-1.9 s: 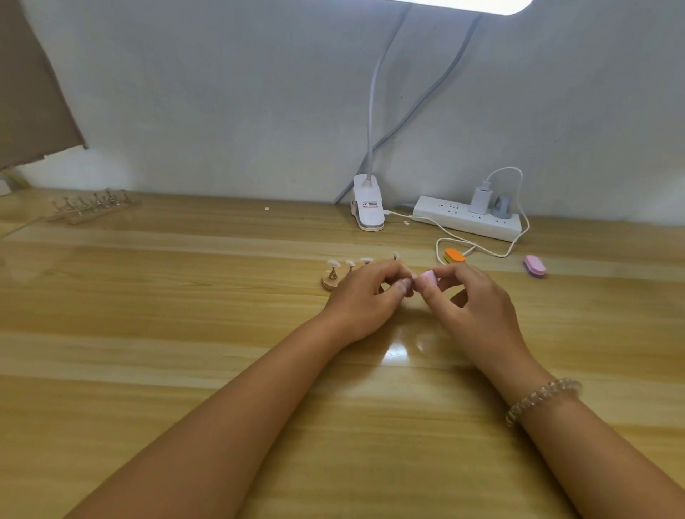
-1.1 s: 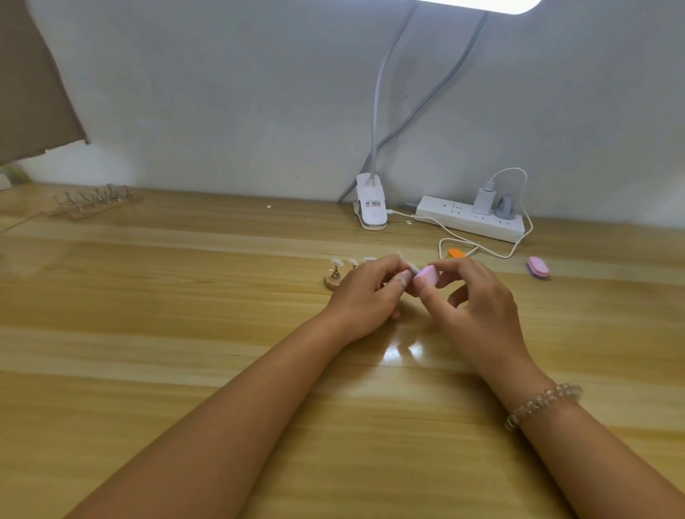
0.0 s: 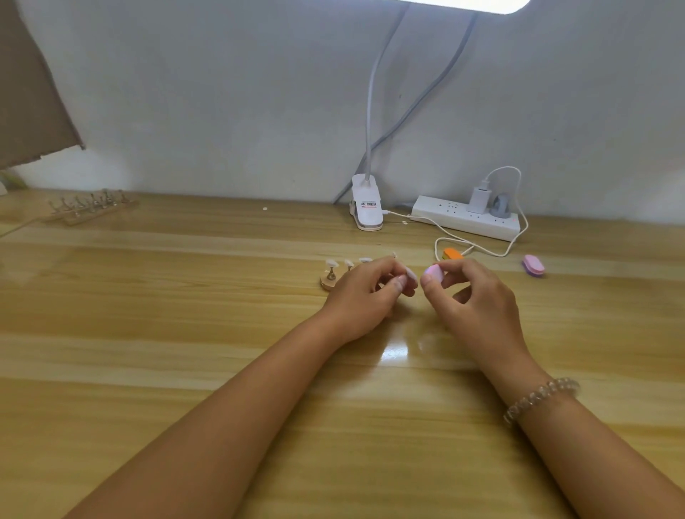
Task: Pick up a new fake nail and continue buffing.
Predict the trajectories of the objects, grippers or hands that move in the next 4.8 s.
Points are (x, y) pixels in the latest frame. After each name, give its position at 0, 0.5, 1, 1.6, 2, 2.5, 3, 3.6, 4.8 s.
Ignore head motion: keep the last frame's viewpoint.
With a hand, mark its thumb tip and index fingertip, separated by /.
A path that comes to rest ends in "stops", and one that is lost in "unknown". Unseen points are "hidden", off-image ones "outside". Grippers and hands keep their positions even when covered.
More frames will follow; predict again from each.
pink and purple nail buffer: (432, 274) (415, 279) (419, 282) (418, 279) (432, 273) (425, 276) (422, 276) (421, 276) (435, 276)
fake nail on metal peg: (411, 277) hidden hidden hidden (414, 287) hidden hidden hidden (375, 260)
left hand: (399, 278)/(414, 284) (401, 288)/(414, 290) (400, 282)/(410, 281) (411, 284)/(416, 288) (410, 287)/(419, 289) (414, 289)/(417, 292) (411, 283)/(417, 286) (410, 288)/(418, 289) (381, 261)/(377, 261)
right hand: (426, 275)/(432, 269) (406, 287)/(413, 270) (408, 287)/(422, 278) (410, 281)/(422, 274) (418, 276)/(434, 273) (412, 279)/(423, 277) (412, 278)/(421, 275) (407, 279)/(422, 275) (422, 271)/(431, 276)

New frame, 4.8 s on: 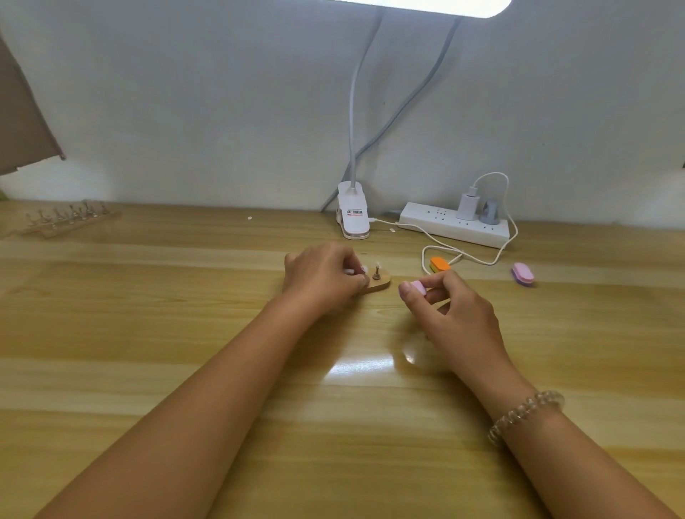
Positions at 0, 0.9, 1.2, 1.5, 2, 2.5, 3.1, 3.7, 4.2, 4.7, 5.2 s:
pink and purple nail buffer: (417, 288) (412, 292) (411, 291) (443, 267) (422, 292) (416, 293) (429, 286) (431, 286) (427, 290) (421, 290) (418, 293)
fake nail on metal peg: (377, 272) (377, 272) (393, 278) (410, 285) hidden hidden hidden hidden hidden hidden hidden
left hand: (365, 272)/(360, 272) (382, 269)/(368, 258) (382, 267)/(379, 264) (409, 287)/(408, 285) (407, 302)/(414, 301) (406, 301)/(414, 302) (408, 298)/(416, 301) (407, 296)/(414, 302) (404, 292)/(411, 295) (401, 292)/(413, 292) (404, 295)/(415, 297)
right hand: (404, 283)/(414, 288) (397, 291)/(411, 291) (396, 290)/(410, 291) (432, 263)/(443, 264) (404, 289)/(423, 291) (399, 295)/(422, 291) (410, 287)/(431, 284) (410, 288)/(431, 284) (407, 290)/(431, 285) (404, 294)/(427, 286) (401, 296)/(424, 291)

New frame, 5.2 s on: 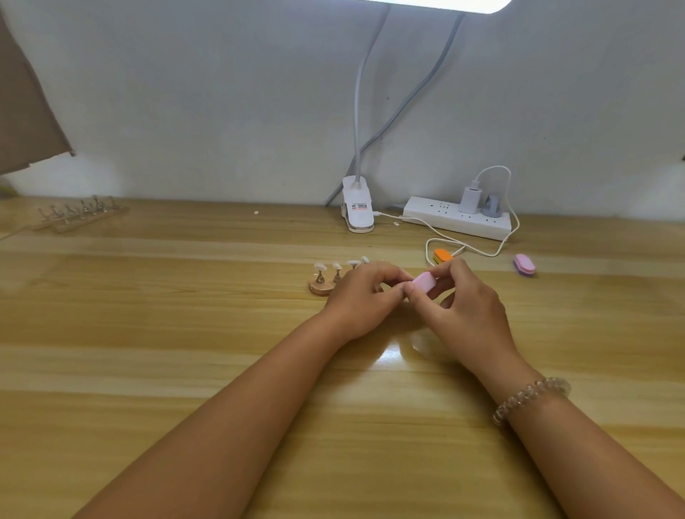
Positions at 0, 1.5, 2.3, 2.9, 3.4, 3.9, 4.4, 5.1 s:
pink and purple nail buffer: (423, 282) (429, 277) (429, 274) (432, 275) (435, 274) (422, 273) (436, 294) (436, 296)
left hand: (409, 285)/(420, 287) (412, 286)/(417, 290) (406, 279)/(418, 286) (415, 284)/(415, 288) (415, 282)/(418, 285) (403, 272)/(410, 283) (402, 275)/(412, 277) (416, 280)/(417, 277)
right hand: (407, 285)/(429, 280) (414, 275)/(430, 273) (415, 274)/(427, 274) (418, 275)/(432, 272) (421, 271)/(430, 268) (409, 277)/(424, 269) (428, 295)/(431, 279) (419, 284)/(419, 275)

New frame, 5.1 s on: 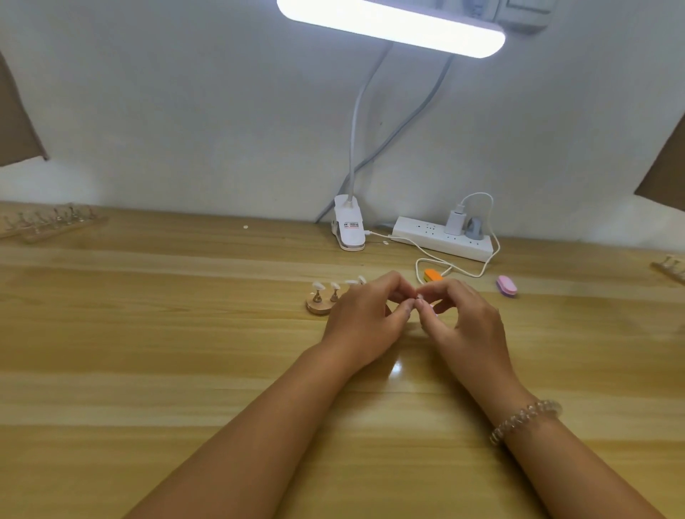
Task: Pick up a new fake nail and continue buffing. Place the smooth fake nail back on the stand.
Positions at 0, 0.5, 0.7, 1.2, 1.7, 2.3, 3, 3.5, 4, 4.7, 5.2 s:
pink and purple nail buffer: (431, 316) (431, 318) (431, 318) (431, 318) (431, 318) (431, 318) (447, 305) (447, 302) (455, 279) (372, 305) hidden
fake nail on metal peg: (362, 280) (362, 280) (363, 291) (383, 317) (388, 309) hidden hidden hidden hidden hidden hidden
fake nail on metal peg: (416, 300) (411, 303) (410, 306) (405, 311) (410, 305) hidden hidden hidden hidden hidden hidden
wooden nail stand: (324, 305) (351, 300) (353, 305) (370, 331) (385, 314) (679, 299) (660, 274) (677, 272) (677, 272) hidden hidden
left hand: (414, 302)/(415, 299) (349, 310)/(344, 282) (348, 316)/(347, 291) (356, 337)/(370, 306) (366, 337)/(373, 287) (452, 345)/(428, 313) (462, 307)/(435, 290) (464, 302)/(436, 288) (461, 287)/(445, 280) (48, 269)/outside unknown
right hand: (417, 306)/(417, 297) (413, 309)/(417, 301) (411, 310)/(414, 302) (400, 322)/(401, 302) (397, 328)/(411, 305) (666, 293)/(678, 331) (658, 284)/outside (611, 269)/(647, 276) (473, 269)/(470, 255) (368, 300)/(360, 309) unknown

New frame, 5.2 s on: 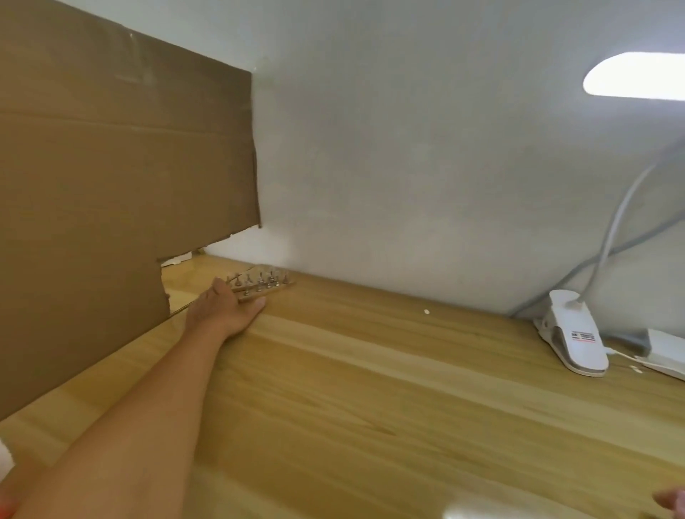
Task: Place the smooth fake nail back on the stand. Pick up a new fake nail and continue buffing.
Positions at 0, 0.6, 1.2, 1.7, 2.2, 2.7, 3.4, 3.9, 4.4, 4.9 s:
wooden nail stand: hidden hidden (639, 494) outside outside outside outside stops
wooden nail stand: hidden hidden (651, 474) outside stops
fake nail on metal peg: hidden hidden (616, 465) (659, 473) outside outside outside outside outside outside

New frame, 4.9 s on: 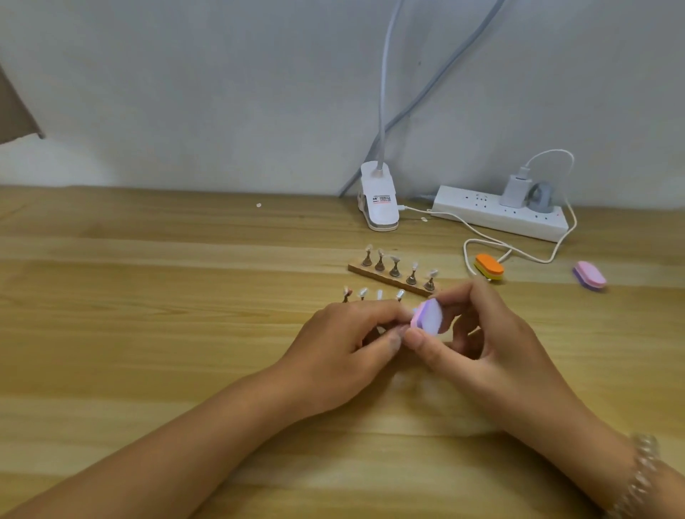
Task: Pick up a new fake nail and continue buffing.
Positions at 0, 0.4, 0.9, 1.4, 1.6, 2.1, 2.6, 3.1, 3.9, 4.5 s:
pink and purple nail buffer: (426, 319) (418, 344) (424, 332) (429, 320) (429, 317) (422, 322) (417, 334) (461, 288) (429, 317) (433, 317)
right hand: (407, 339)/(432, 315) (398, 365)/(431, 335) (394, 350)/(435, 326) (401, 342)/(437, 319) (406, 339)/(437, 321) (399, 342)/(425, 312) (394, 352)/(426, 326) (456, 295)/(461, 279) (411, 334)/(442, 315) (410, 326)/(444, 312)

